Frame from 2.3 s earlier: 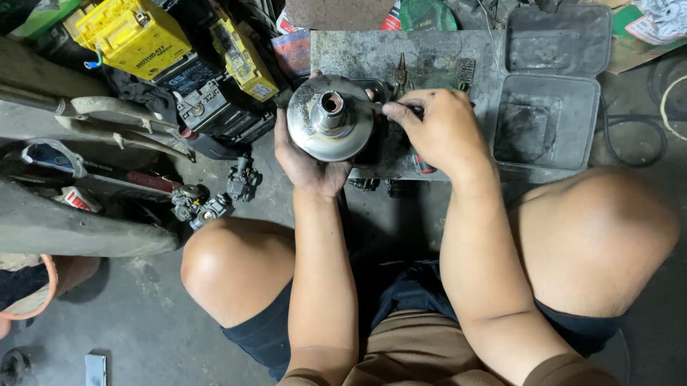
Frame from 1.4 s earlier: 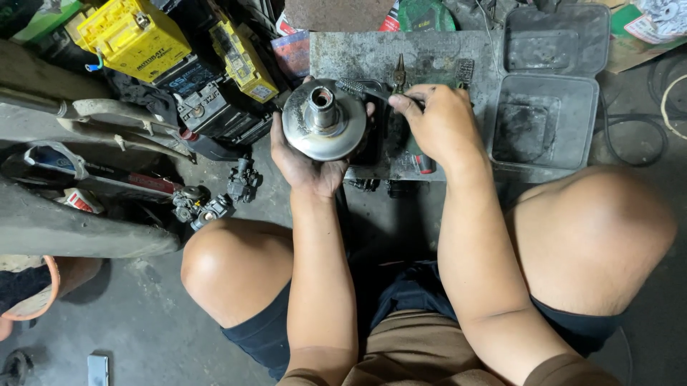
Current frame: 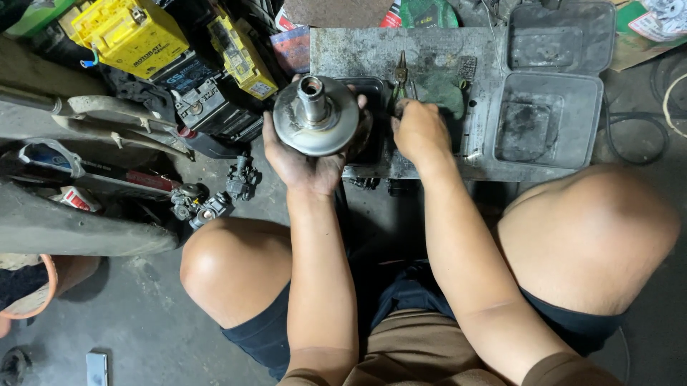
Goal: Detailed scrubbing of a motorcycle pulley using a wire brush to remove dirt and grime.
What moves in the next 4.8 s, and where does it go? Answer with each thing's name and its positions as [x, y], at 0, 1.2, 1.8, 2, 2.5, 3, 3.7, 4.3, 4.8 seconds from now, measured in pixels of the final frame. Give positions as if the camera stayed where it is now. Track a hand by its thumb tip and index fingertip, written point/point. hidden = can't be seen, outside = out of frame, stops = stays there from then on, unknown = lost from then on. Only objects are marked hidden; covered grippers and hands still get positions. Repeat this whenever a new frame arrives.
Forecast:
silver metal pulley with shaft: [316, 115] [303, 115] [303, 115] [304, 116] [305, 114] [316, 113] [335, 121] [340, 126] [330, 121]
small black scrubbing brush: [389, 118] [347, 143] [366, 126] [363, 131] [374, 126] [375, 129] [397, 94] [396, 93] [394, 102]
left hand: [262, 103]/[301, 78] [259, 129]/[271, 93] [263, 134]/[273, 99] [263, 134]/[275, 97] [267, 126]/[298, 74] [272, 112]/[296, 71] [284, 94]/[332, 78] [292, 98]/[340, 80] [272, 94]/[336, 83]
right hand: [392, 119]/[395, 111] [365, 145]/[365, 144] [382, 131]/[385, 131] [378, 137]/[381, 134] [388, 138]/[395, 128] [395, 140]/[397, 135] [412, 108]/[413, 105] [408, 103]/[412, 101] [408, 115]/[413, 114]

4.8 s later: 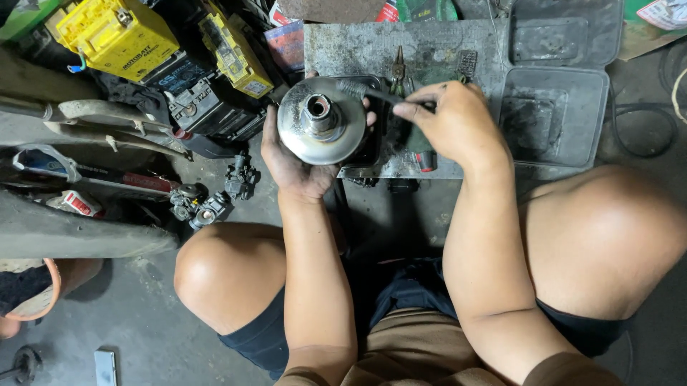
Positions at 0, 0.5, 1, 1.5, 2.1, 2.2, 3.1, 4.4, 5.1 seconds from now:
small black scrubbing brush: [386, 98] [378, 106] [381, 103] [365, 101] [385, 89] [380, 101] [378, 105] [389, 112] [406, 110]
left hand: [261, 94]/[326, 80] [259, 98]/[312, 78] [279, 105]/[320, 75] [269, 92]/[310, 85] [273, 97]/[306, 75] [275, 100]/[303, 77] [267, 102]/[287, 80] [276, 106]/[309, 75] [280, 105]/[319, 65]
right hand: [401, 111]/[407, 109] [396, 114]/[397, 115] [394, 113]/[399, 109] [382, 104]/[383, 106] [399, 104]/[405, 102] [392, 106]/[396, 106] [393, 115]/[399, 109] [404, 122]/[412, 105] [417, 123]/[422, 106]

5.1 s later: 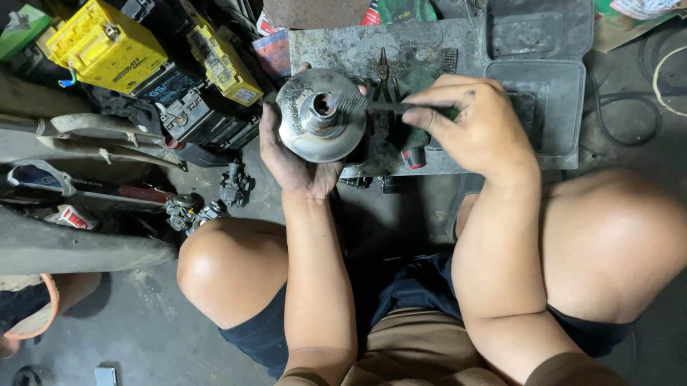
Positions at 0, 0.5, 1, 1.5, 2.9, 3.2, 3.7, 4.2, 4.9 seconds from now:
silver metal pulley with shaft: [321, 115] [325, 115] [326, 117] [331, 119] [326, 121] [317, 119] [312, 115] [310, 115] [299, 115]
small black scrubbing brush: [393, 106] [386, 103] [382, 115] [395, 111] [390, 120] [393, 123] [389, 122] [381, 116] [392, 88]
left hand: [268, 106]/[305, 65] [274, 105]/[311, 64] [277, 107]/[311, 67] [283, 106]/[324, 69] [277, 110]/[318, 72] [268, 112]/[306, 68] [259, 111]/[297, 67] [259, 111]/[289, 72] [239, 116]/[270, 81]
right hand: [404, 119]/[409, 102] [399, 113]/[403, 99] [394, 126]/[397, 109] [410, 122]/[409, 107] [409, 133]/[407, 122] [408, 134]/[409, 123] [406, 133]/[411, 119] [398, 126]/[403, 108] [385, 117]/[393, 107]

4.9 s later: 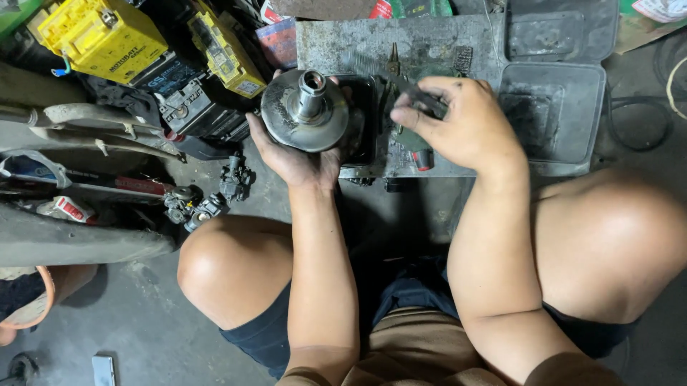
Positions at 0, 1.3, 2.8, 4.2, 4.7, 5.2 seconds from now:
silver metal pulley with shaft: [305, 110] [336, 115] [295, 114] [296, 117] [299, 116] [305, 111]
small black scrubbing brush: [401, 85] [338, 73] [395, 70] [366, 127] [378, 119] [382, 118]
left hand: [244, 110]/[276, 75] [272, 102]/[329, 82] [236, 127]/[265, 70] [244, 136]/[268, 82] [246, 132]/[279, 80] [248, 119]/[299, 70]
right hand: [394, 114]/[402, 104] [349, 110]/[368, 78] [412, 88]/[410, 79] [388, 132]/[385, 125] [398, 122]/[395, 125] [404, 123]/[401, 124]

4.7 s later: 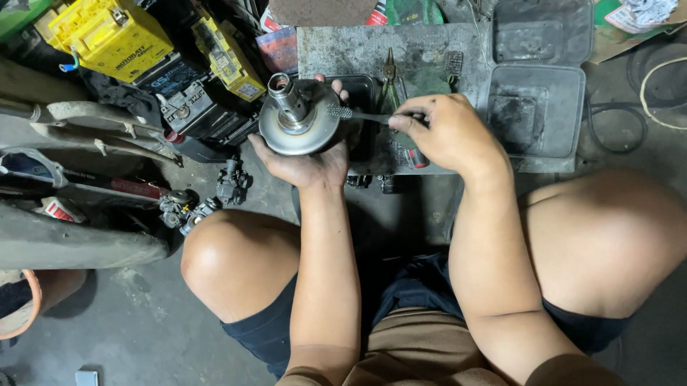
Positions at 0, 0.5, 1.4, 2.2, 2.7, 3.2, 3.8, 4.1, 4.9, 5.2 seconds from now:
silver metal pulley with shaft: [299, 116] [306, 110] [334, 118] [323, 118] [329, 124] [332, 125] [345, 129] [347, 130] [343, 129] [326, 119]
small black scrubbing brush: [378, 118] [381, 117] [398, 108] [400, 107] [390, 95] [384, 106] [377, 109] [386, 93] [384, 91] [391, 106]
left hand: [248, 131]/[281, 80] [250, 117]/[301, 70] [275, 95]/[332, 71] [267, 100]/[325, 84] [280, 95]/[339, 84] [284, 97]/[342, 85] [301, 99]/[356, 96] [302, 98]/[355, 99] [289, 93]/[354, 105] [258, 98]/[329, 86]
right hand: [397, 121]/[394, 123] [403, 121]/[399, 122] [423, 112]/[418, 114] [421, 110]/[417, 113] [414, 100]/[411, 102] [406, 111]/[403, 111] [399, 114]/[396, 111] [406, 98]/[405, 97] [401, 98]/[406, 102] [396, 109]/[398, 103]

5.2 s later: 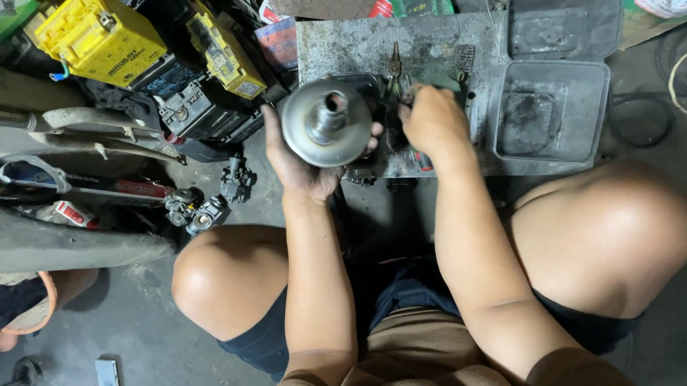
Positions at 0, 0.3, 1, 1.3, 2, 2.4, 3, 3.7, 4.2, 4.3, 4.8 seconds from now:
silver metal pulley with shaft: [326, 122] [298, 119] [291, 117] [303, 116] [334, 115] [330, 117] [341, 119] [351, 122] [353, 125] [351, 124] [343, 121]
small black scrubbing brush: [395, 105] [384, 114] [385, 93] [346, 135] [367, 102] [373, 121] [393, 111] [403, 103] [406, 103] [407, 110] [397, 91]
left hand: [255, 103]/[329, 87] [236, 122]/[292, 79] [231, 131]/[274, 82] [245, 132]/[290, 85] [276, 116]/[316, 91] [279, 120]/[326, 87] [287, 109]/[344, 85] [300, 104]/[365, 91] [303, 102]/[372, 89] [302, 103]/[366, 90] [279, 98]/[359, 84]
right hand: [400, 108]/[403, 101] [391, 115]/[390, 107] [405, 97]/[410, 106] [369, 130]/[371, 136] [380, 102]/[391, 103] [387, 122]/[399, 110] [406, 112]/[414, 100] [415, 105]/[422, 94] [420, 103]/[427, 94] [420, 109]/[427, 99] [413, 96]/[416, 116]

